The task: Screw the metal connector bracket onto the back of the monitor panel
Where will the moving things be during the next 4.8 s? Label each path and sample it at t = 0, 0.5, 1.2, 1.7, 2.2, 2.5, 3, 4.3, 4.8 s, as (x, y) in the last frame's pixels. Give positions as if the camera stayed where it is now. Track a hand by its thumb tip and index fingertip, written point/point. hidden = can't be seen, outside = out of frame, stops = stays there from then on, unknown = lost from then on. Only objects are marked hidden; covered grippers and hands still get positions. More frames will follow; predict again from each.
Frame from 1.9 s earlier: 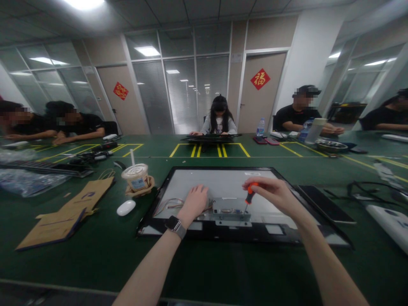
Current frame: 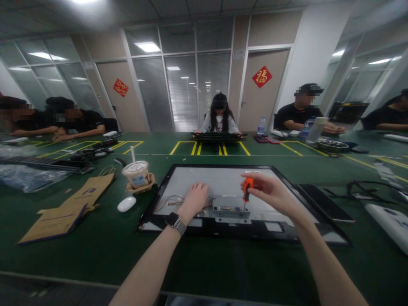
orange and black screwdriver: (247, 194) (247, 194) (247, 192) (248, 191) (247, 187) (237, 191) (234, 194) stops
right hand: (247, 189)/(239, 178) (246, 189)/(242, 178) (244, 186)/(244, 177) (243, 183)/(244, 174) (249, 177)/(252, 166) (237, 184)/(238, 174) (233, 188)/(234, 178) (234, 188)/(232, 185) (237, 184)/(231, 181)

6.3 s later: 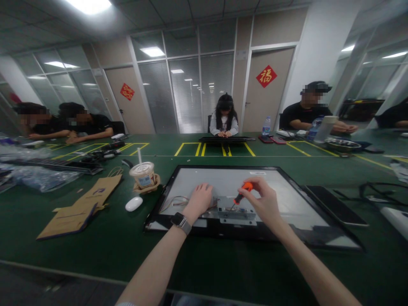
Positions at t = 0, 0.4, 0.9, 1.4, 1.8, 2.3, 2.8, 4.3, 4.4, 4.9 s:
right hand: (239, 187)/(243, 185) (236, 190)/(236, 177) (240, 190)/(235, 177) (237, 189)/(238, 183) (242, 186)/(237, 176) (236, 190)/(239, 180) (239, 189)/(236, 177) (234, 194)/(232, 183) (235, 192)/(234, 185) (241, 186)/(235, 178)

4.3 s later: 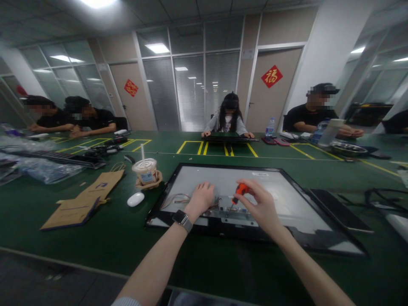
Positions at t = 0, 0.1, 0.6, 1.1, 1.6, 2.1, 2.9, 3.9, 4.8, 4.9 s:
orange and black screwdriver: (237, 198) (238, 197) (239, 195) (239, 195) (239, 196) (240, 196) (240, 190) (255, 190) (259, 194) (259, 193)
right hand: (236, 193)/(235, 183) (237, 192)/(237, 185) (244, 186)/(238, 178) (245, 186)/(239, 178) (243, 188)/(237, 176) (242, 188)/(238, 180) (245, 186)/(244, 169) (251, 185)/(249, 178) (255, 179)/(255, 180) (258, 179)/(255, 180)

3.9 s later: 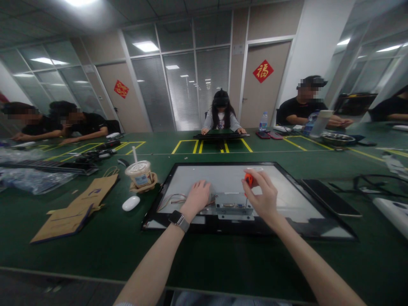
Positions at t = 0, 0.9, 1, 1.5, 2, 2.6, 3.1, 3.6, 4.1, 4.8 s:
right hand: (245, 180)/(243, 173) (248, 174)/(249, 175) (251, 174)/(249, 175) (247, 176)/(245, 175) (249, 176)/(246, 174) (250, 176)/(244, 172) (246, 177)/(244, 175) (252, 173)/(247, 175) (247, 176)/(246, 177) (249, 174)/(247, 175)

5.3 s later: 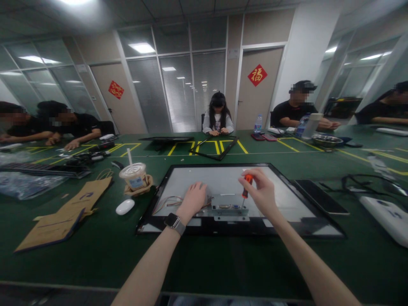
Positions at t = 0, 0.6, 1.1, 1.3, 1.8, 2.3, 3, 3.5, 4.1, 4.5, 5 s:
right hand: (241, 178)/(241, 177) (247, 173)/(242, 176) (249, 172)/(243, 174) (250, 171)/(243, 174) (248, 174)/(240, 174) (245, 175)/(243, 177) (244, 175)/(243, 177) (243, 177)/(242, 179) (247, 175)/(241, 177) (241, 177)/(241, 177) (245, 175)/(242, 177)

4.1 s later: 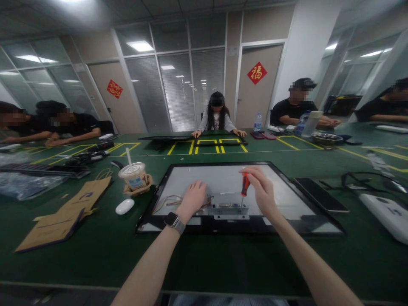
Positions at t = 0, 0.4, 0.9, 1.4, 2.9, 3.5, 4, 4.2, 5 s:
right hand: (247, 174)/(240, 175) (241, 175)/(240, 176) (245, 173)/(241, 176) (244, 173)/(242, 173) (247, 172)/(241, 172) (246, 173)/(242, 175) (248, 172)/(241, 173) (244, 177)/(237, 174) (239, 179)/(238, 175)

